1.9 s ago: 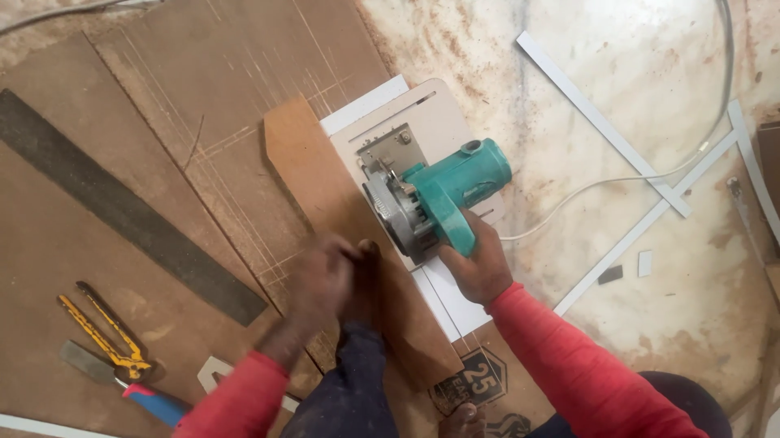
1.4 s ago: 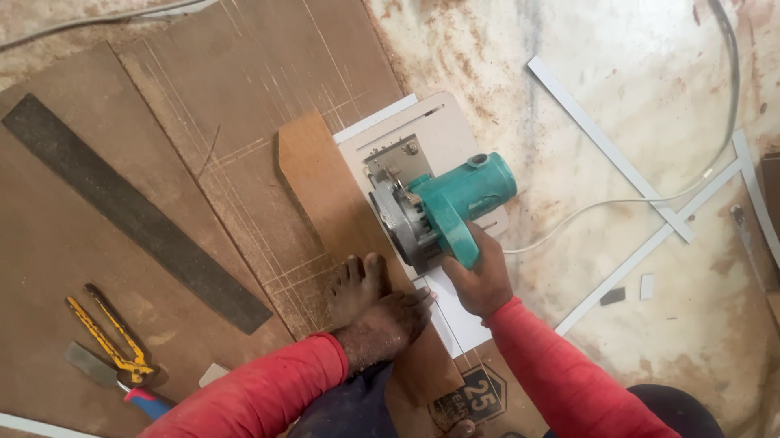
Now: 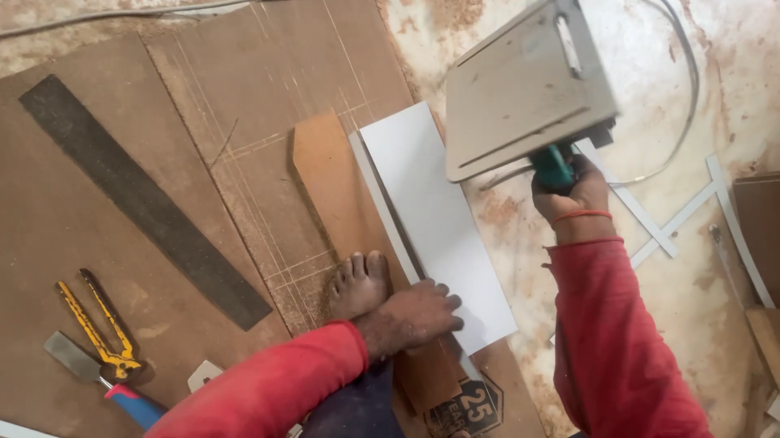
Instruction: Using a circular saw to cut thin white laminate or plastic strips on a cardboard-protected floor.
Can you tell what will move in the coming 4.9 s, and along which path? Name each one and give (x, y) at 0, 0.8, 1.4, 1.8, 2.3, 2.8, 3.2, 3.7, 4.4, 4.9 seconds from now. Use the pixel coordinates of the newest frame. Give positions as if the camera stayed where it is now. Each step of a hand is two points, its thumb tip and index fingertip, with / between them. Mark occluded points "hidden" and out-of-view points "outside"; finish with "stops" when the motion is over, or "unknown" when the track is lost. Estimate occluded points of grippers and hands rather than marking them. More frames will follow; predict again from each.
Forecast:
teal circular saw with beige base plate: (536, 103) (549, 130) (549, 130) (582, 131) (596, 316) (539, 362) (526, 361) (510, 329) (462, 216) (448, 185)
thin white laminate strip: (405, 255) (190, 262) stops
left hand: (439, 325)/(449, 323) (318, 267)/(315, 250) (385, 194)/(373, 169) (383, 193)/(370, 169) (366, 204)/(370, 167) (365, 207)/(369, 169) (363, 204)/(368, 166) (356, 200)/(367, 161) (333, 179)/(356, 139) (325, 168)/(305, 94)
right hand: (572, 150)/(574, 150) (460, 253)/(475, 229) (569, 205)/(537, 193) (619, 183)/(616, 179) (642, 364)/(639, 361) outside/(565, 412) outside/(547, 400) (527, 403)/(528, 366) (468, 281)/(470, 238) (454, 241)/(455, 204)

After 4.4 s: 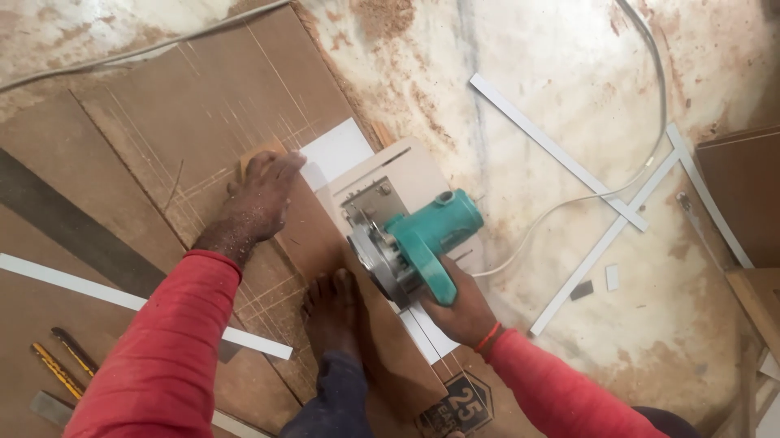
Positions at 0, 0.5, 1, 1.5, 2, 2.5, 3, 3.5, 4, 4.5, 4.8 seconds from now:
teal circular saw with beige base plate: (405, 231) (387, 201) (345, 144) (300, 89) (466, 87) (494, 129) (494, 129) (494, 129) (494, 129) (494, 129) (501, 129)
white laminate sheet: (341, 158) (341, 158) (341, 158) (341, 158) (341, 158) (341, 158) (404, 233) (392, 237) (380, 239) stops
thin white laminate strip: hidden hidden (331, 268) (331, 268) (331, 268) (344, 287) (61, 271) (100, 284) stops
left hand: (283, 204)/(303, 163) (275, 194)/(242, 124) (266, 193)/(233, 129) (259, 195)/(232, 141) (356, 245)/(365, 227) (361, 253)/(373, 252) (80, 255)/(96, 247) (328, 239)/(330, 185) (341, 235)/(319, 157) (338, 238)/(335, 164) (338, 239)/(337, 168)
right hand: (422, 297)/(421, 253) (403, 257)/(403, 219) (366, 198)/(367, 167) (316, 118)/(320, 98) (525, 112)/(514, 109) (516, 203)/(490, 198) (461, 288)/(468, 263) (439, 306)/(457, 266) (436, 303)/(454, 273) (527, 218)/(492, 211) (538, 181)/(532, 176)

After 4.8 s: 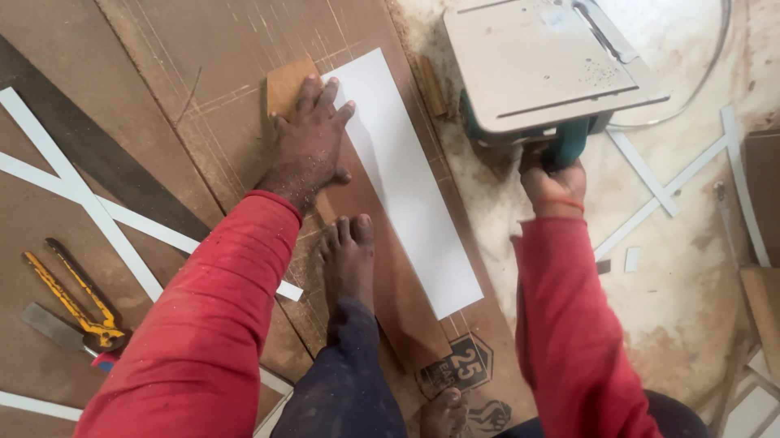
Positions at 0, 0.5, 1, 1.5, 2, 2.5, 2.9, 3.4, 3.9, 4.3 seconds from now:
teal circular saw with beige base plate: (542, 75) (550, 285) (517, 333) (504, 321) (467, 244) (420, 149) (417, 149) (411, 128) (407, 128) (369, 41)
left hand: (346, 181)/(352, 102) (344, 179)/(346, 101) (345, 181)/(345, 100) (343, 172)/(343, 94) (338, 171)/(338, 92) (330, 164)/(323, 71) (323, 149)/(314, 72) (332, 207)/(329, 179) (396, 267)/(402, 249) (397, 268)/(402, 255)
right hand: (569, 142)/(564, 136) (574, 342)/(577, 324) (528, 408)/(534, 376) (519, 390)/(518, 371) (474, 310)/(477, 276) (427, 215)/(425, 187) (428, 216)/(426, 187) (425, 192)/(424, 161) (420, 186)/(420, 155) (385, 98)/(385, 77)

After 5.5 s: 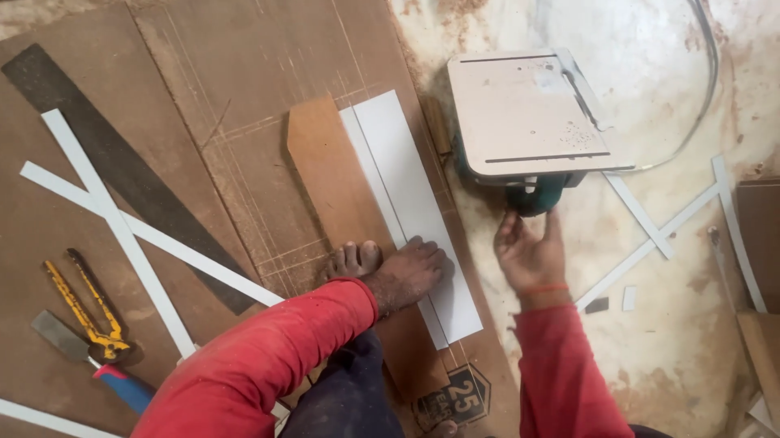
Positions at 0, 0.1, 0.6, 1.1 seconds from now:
thin white laminate strip: (392, 225) (389, 225) (204, 175) (129, 198)
left hand: (425, 281)/(424, 278) (425, 280)/(425, 278) (306, 254)/(300, 257) (370, 174)/(368, 122)
right hand: (550, 208)/(518, 208) (541, 227)/(510, 224) (433, 289)/(453, 260) (526, 250)/(498, 242)

